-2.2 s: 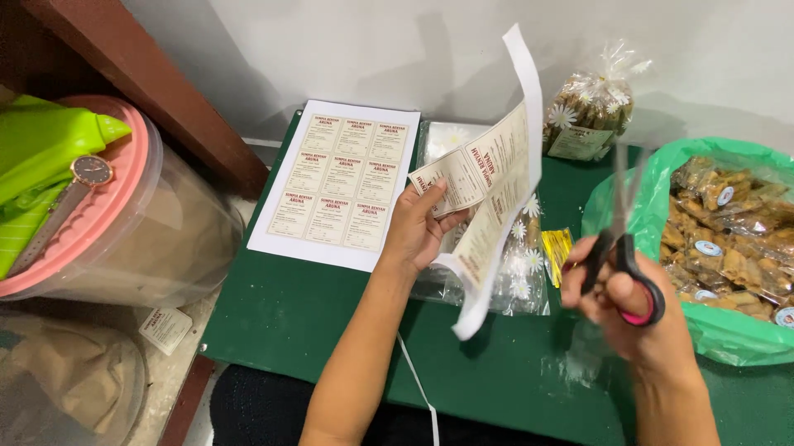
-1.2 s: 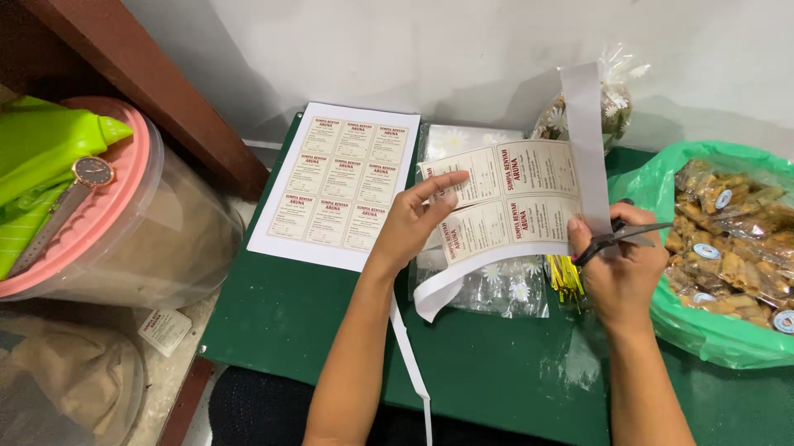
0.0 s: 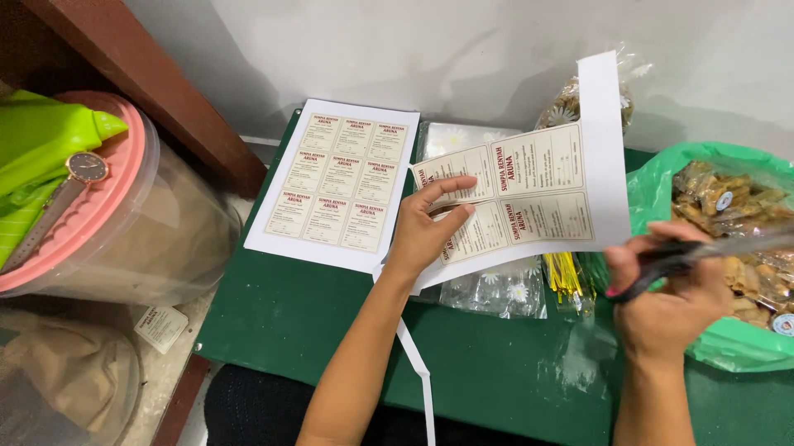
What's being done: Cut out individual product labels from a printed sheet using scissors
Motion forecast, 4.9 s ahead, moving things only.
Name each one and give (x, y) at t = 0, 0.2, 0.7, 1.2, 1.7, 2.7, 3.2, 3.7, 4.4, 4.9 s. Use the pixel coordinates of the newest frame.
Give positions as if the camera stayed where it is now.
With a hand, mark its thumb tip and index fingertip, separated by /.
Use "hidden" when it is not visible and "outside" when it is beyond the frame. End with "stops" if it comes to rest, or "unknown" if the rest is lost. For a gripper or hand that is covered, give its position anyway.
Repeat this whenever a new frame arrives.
black and pink scissors: (689, 254) (527, 251) (502, 248) (498, 246) (505, 242) (514, 230) (520, 229) (530, 231) stops
partly cut label sheet: (521, 195) (515, 187) (503, 172) (507, 171) (511, 167) (543, 179) (551, 178) (560, 187) (566, 190) (562, 197)
left hand: (471, 208)/(474, 182) (467, 205)/(468, 174) (460, 198)/(456, 166) (465, 199)/(459, 166) (466, 199)/(462, 169) (492, 214)/(486, 177) (491, 210)/(492, 184) (498, 217)/(498, 193) (499, 218)/(499, 195) (494, 222)/(498, 199)
right hand: (613, 245)/(657, 229) (504, 294)/(510, 266) (510, 287)/(493, 284) (522, 274)/(478, 282) (541, 270)/(481, 278) (519, 264)/(485, 245) (507, 266)/(492, 247) (527, 274)/(501, 242) (526, 275)/(506, 246) (526, 280)/(508, 257)

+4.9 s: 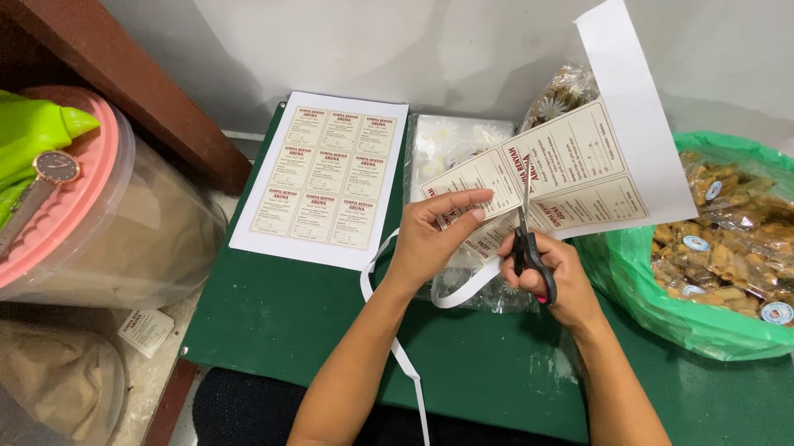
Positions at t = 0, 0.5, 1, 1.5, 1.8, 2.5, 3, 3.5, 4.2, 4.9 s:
partly cut label sheet: (553, 191) (549, 197) (546, 201) (538, 205) stops
left hand: (484, 217)/(488, 194) (479, 218)/(486, 196) (475, 218)/(486, 195) stops

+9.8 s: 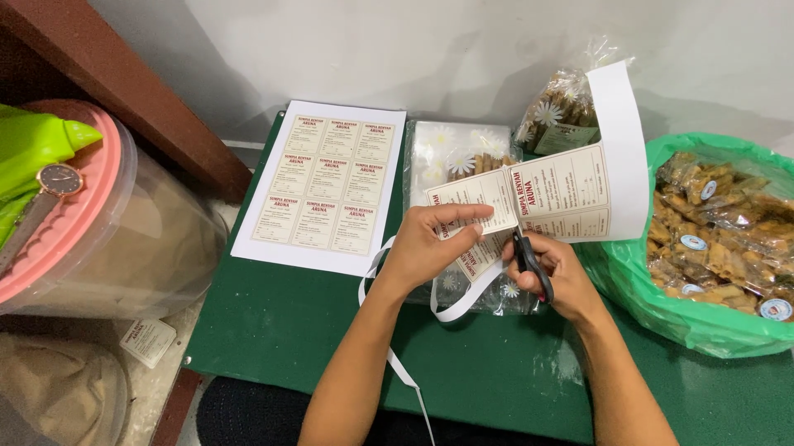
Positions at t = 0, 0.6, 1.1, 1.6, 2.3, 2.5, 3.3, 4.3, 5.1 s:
left hand: (477, 228)/(490, 205) (478, 229)/(493, 205) (478, 228)/(492, 205) (480, 230)/(493, 206) (480, 231)/(495, 207) (481, 232)/(496, 208) (474, 218)/(490, 189) (481, 224)/(491, 200) (478, 224)/(488, 200)

